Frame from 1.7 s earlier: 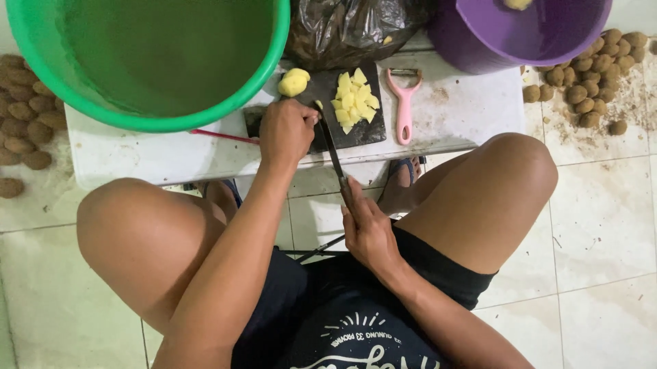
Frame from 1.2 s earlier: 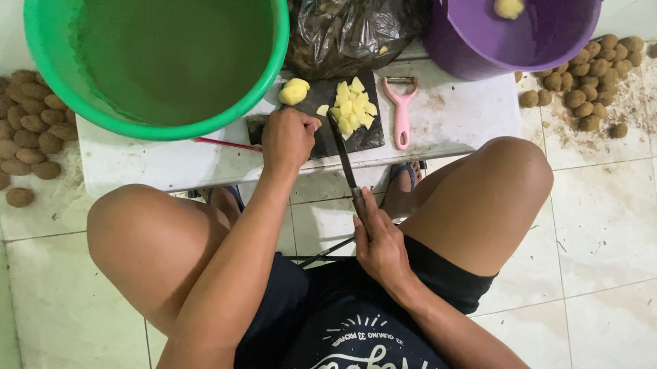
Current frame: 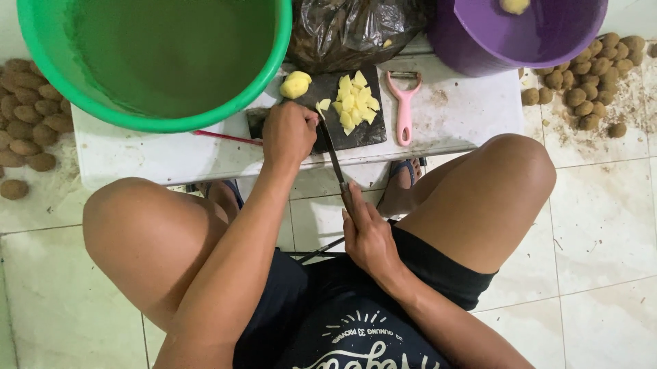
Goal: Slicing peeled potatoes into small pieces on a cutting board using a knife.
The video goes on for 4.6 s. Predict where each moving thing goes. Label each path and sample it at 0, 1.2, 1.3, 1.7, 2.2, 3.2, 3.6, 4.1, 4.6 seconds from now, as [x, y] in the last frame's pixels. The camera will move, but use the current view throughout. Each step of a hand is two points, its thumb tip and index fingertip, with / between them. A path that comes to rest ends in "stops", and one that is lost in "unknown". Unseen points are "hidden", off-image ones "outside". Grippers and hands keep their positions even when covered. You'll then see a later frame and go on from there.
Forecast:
peeled potato wedge: [292, 89] [292, 89] [292, 89] [292, 89] [292, 89] [292, 95] [299, 114] [304, 123] [313, 122]
left hand: [313, 121]/[316, 118] [314, 126]/[315, 118] [315, 121]/[314, 116] [314, 121]/[313, 118] [303, 108]/[306, 105] [299, 107]/[287, 100] [304, 123]/[301, 112] [296, 115]/[298, 114] [310, 128]/[316, 121]
right hand: [345, 213]/[350, 183] [353, 211]/[359, 175] [355, 213]/[361, 178] [354, 213]/[361, 178] [357, 218]/[360, 186] [358, 207]/[364, 174] stops

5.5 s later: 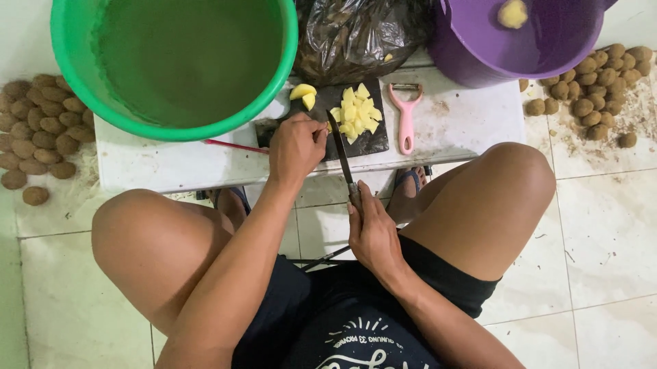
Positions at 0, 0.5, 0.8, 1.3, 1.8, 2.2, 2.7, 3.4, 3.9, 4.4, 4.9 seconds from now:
kitchen knife with dark blade: [346, 169] [344, 168] [343, 168] [341, 165] [341, 167] [345, 174] [360, 178] [349, 174] [344, 174] [341, 171] [350, 178]
right hand: [354, 206]/[361, 181] [350, 208]/[356, 182] [347, 207]/[355, 182] [345, 202]/[353, 179] [343, 198]/[353, 175] [350, 209]/[357, 185] [371, 216]/[375, 188] [355, 211]/[361, 186] [348, 213]/[355, 188] [343, 208]/[352, 184] [356, 213]/[364, 186]

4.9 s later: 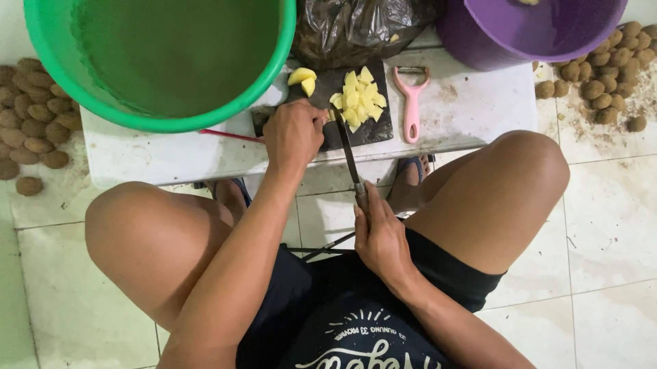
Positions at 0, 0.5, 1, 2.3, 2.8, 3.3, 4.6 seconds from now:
kitchen knife with dark blade: [353, 170] [346, 168] [342, 160] [344, 169] [344, 170] [346, 168] [343, 173]
right hand: [359, 208]/[367, 178] [350, 209]/[359, 180] [345, 200]/[354, 172] [347, 210]/[357, 182] [346, 209]/[354, 181] [352, 207]/[357, 182] [348, 211]/[356, 182]

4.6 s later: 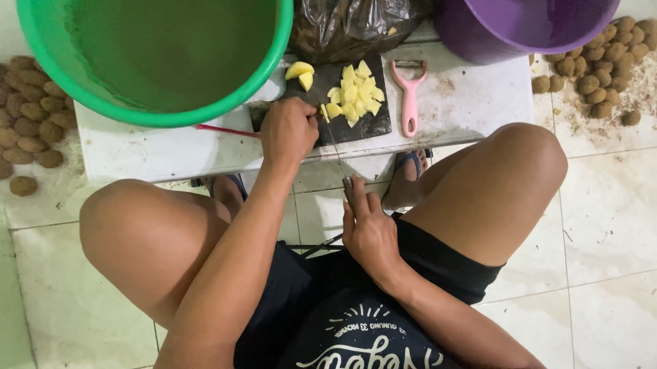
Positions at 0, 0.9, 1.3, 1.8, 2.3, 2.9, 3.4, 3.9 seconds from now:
kitchen knife with dark blade: [341, 166] [348, 165] [361, 174] [347, 164] [343, 165] [344, 165] [340, 163] [349, 170]
left hand: [312, 117]/[313, 111] [316, 118]/[319, 114] [314, 117]/[319, 114] [312, 119]/[316, 116] [309, 118]/[312, 128] [308, 118]/[311, 128] [310, 115]/[312, 112] [313, 116]/[317, 112]
right hand: [347, 204]/[354, 176] [354, 204]/[360, 175] [378, 210]/[380, 190] [354, 205]/[361, 176] [351, 204]/[356, 174] [350, 203]/[355, 174] [346, 200]/[352, 174] [354, 208]/[361, 181]

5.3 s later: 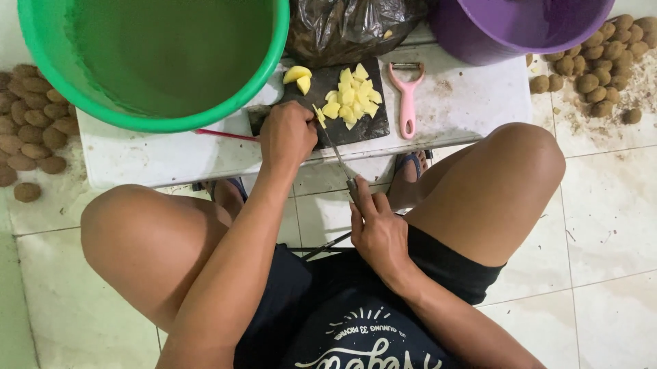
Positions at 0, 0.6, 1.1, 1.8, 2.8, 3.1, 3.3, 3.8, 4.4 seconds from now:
kitchen knife with dark blade: [342, 165] [340, 162] [357, 168] [389, 153] [340, 165] [336, 158] [337, 159] [350, 162] [342, 166]
left hand: [310, 124]/[312, 124] [308, 120]/[310, 134] [313, 120]/[314, 120] [364, 142]/[352, 101] [309, 121]/[309, 119] [307, 121]/[308, 120] [308, 119]/[309, 117] [308, 120]/[313, 118] [306, 120]/[307, 115]
right hand: [354, 206]/[357, 178] [351, 201]/[352, 171] [367, 204]/[371, 173] [408, 193]/[404, 167] [351, 205]/[350, 174] [353, 204]/[348, 173] [353, 204]/[347, 173] [355, 199]/[361, 164] [353, 205]/[351, 175]

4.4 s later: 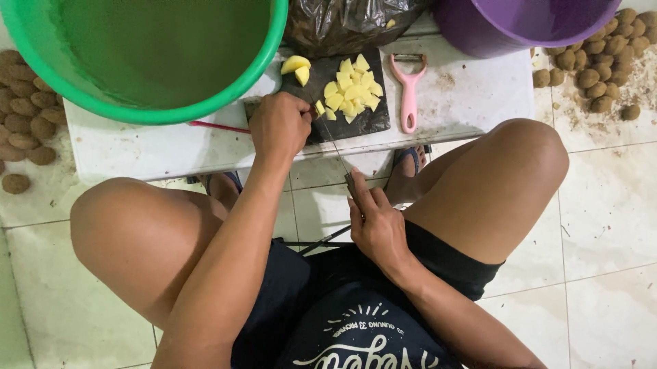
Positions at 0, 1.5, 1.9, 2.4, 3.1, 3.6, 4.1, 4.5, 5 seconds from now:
right hand: [353, 201]/[352, 170] [349, 195]/[350, 163] [355, 210]/[361, 178] [354, 205]/[354, 176] [350, 205]/[349, 175] [350, 202]/[351, 172] [361, 203]/[366, 170] [356, 204]/[358, 173] [355, 205]/[357, 173]

